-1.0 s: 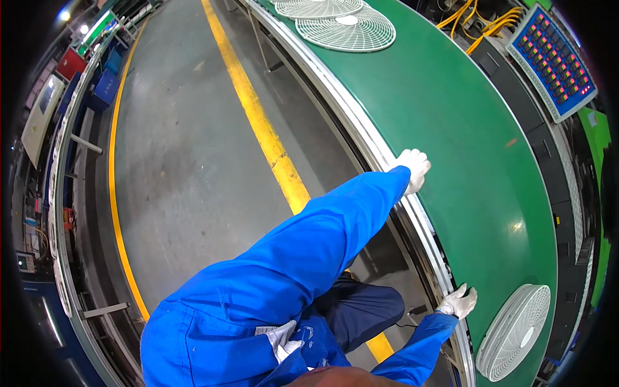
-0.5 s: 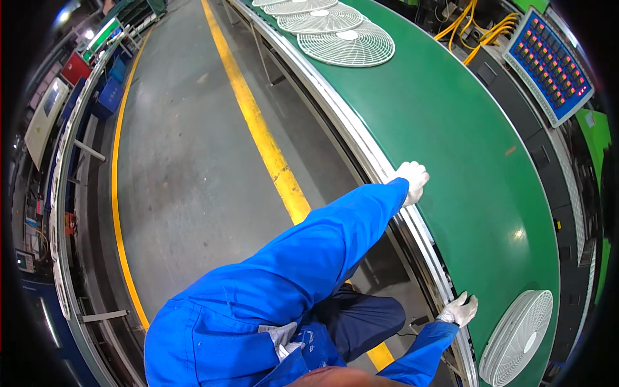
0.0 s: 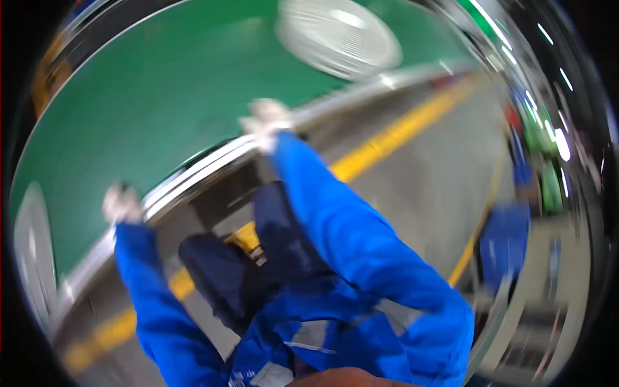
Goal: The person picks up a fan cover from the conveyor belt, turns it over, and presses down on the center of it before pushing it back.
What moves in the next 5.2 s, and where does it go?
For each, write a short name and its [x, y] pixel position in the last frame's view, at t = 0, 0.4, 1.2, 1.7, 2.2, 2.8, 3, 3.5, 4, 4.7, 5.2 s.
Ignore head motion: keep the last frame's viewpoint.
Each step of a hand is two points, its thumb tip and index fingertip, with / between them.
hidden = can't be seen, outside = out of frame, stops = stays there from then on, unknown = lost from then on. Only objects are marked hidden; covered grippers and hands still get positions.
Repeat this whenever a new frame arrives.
left hand: [118, 197]/[117, 195] [111, 200]/[106, 194] [112, 201]/[110, 199] [115, 204]/[111, 199] [118, 202]/[113, 197] [120, 198]/[120, 196] [120, 200]/[117, 195] [124, 197]/[121, 192] [123, 204]/[123, 201] [131, 212]/[120, 197] [138, 212]/[124, 197]
right hand: [236, 119]/[239, 113] [230, 131]/[241, 124] [234, 129]/[245, 125] [231, 131]/[240, 118] [234, 130]/[243, 116] [242, 123]/[250, 111] [239, 123]/[248, 110] [242, 120]/[250, 107] [243, 123]/[251, 110] [249, 136]/[256, 120] [251, 140]/[259, 124]

